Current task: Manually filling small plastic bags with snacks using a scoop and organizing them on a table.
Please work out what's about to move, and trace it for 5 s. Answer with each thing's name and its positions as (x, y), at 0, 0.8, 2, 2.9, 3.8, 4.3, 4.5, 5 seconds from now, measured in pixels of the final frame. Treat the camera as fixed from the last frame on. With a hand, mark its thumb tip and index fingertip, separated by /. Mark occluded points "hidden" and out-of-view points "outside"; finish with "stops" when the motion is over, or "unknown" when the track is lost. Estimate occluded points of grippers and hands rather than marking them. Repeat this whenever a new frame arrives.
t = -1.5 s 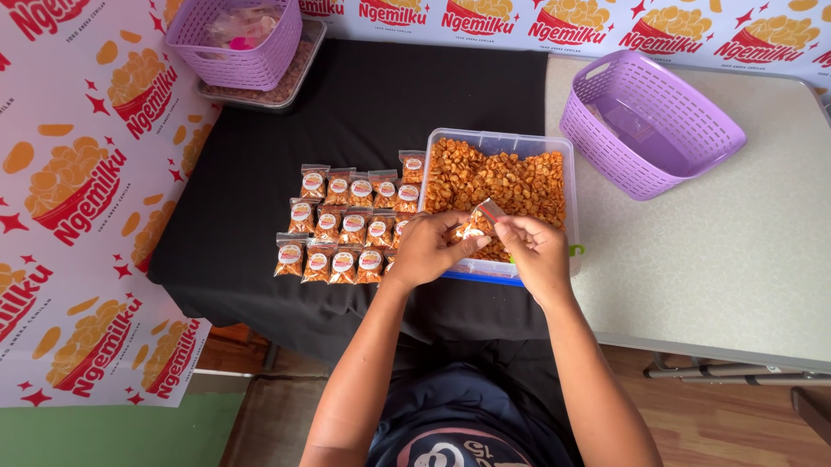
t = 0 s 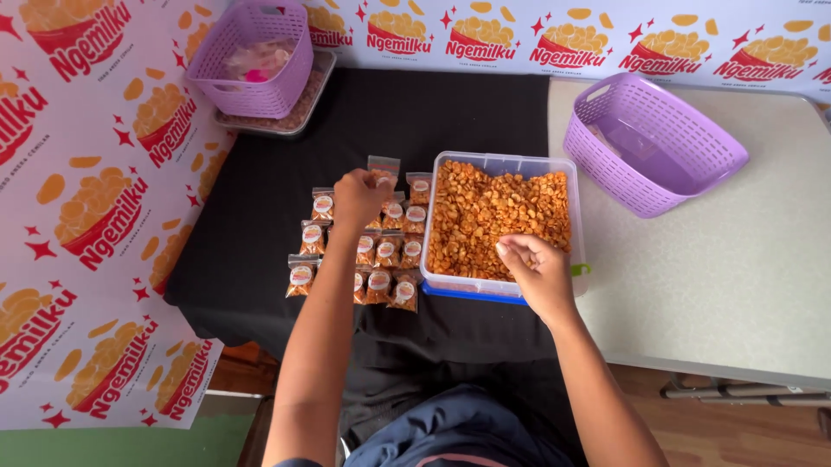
small empty clear plastic bag: hidden hidden hidden hidden hidden (607, 145) (607, 141) (521, 170)
left hand: (391, 186)/(377, 188) (400, 187)/(382, 187) (399, 192)/(392, 183) (470, 177)/(468, 169) (479, 189)/(469, 180) (478, 190)/(468, 181) (478, 189)/(469, 181) (483, 197)/(480, 175)
right hand: (497, 247)/(499, 237) (498, 249)/(499, 242) (498, 248)/(499, 243) (613, 150)/(614, 146) (597, 154)/(604, 152) (610, 140)/(618, 144) (618, 137)/(623, 140) (547, 161)/(537, 167)

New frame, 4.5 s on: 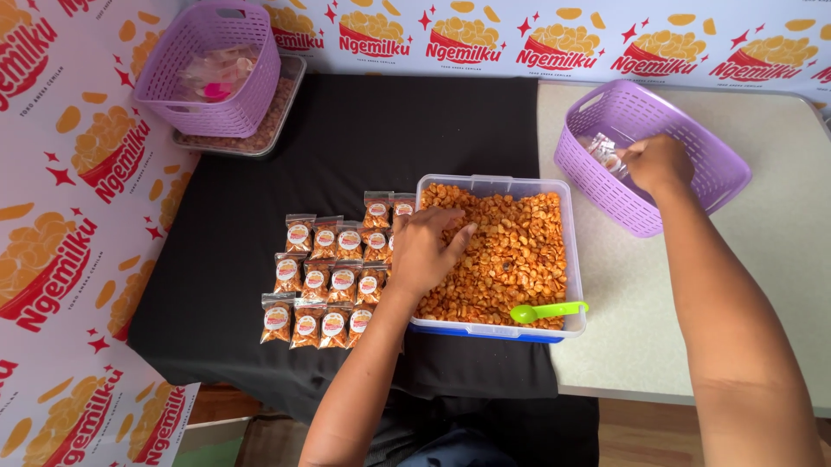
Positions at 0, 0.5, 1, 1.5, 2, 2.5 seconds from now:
small empty clear plastic bag: (606, 154) (518, 201) (491, 259) (486, 261) (473, 284) (474, 285)
left hand: (472, 227)/(461, 213) (478, 240)/(473, 213) (492, 283)/(482, 259) (480, 278)/(480, 271) (481, 297)/(476, 286) (487, 298)/(471, 302)
right hand: (618, 151)/(623, 153) (547, 192)/(535, 199) (496, 252)/(504, 257) (498, 263)/(527, 241) (464, 290)/(483, 288) (479, 286)/(500, 305)

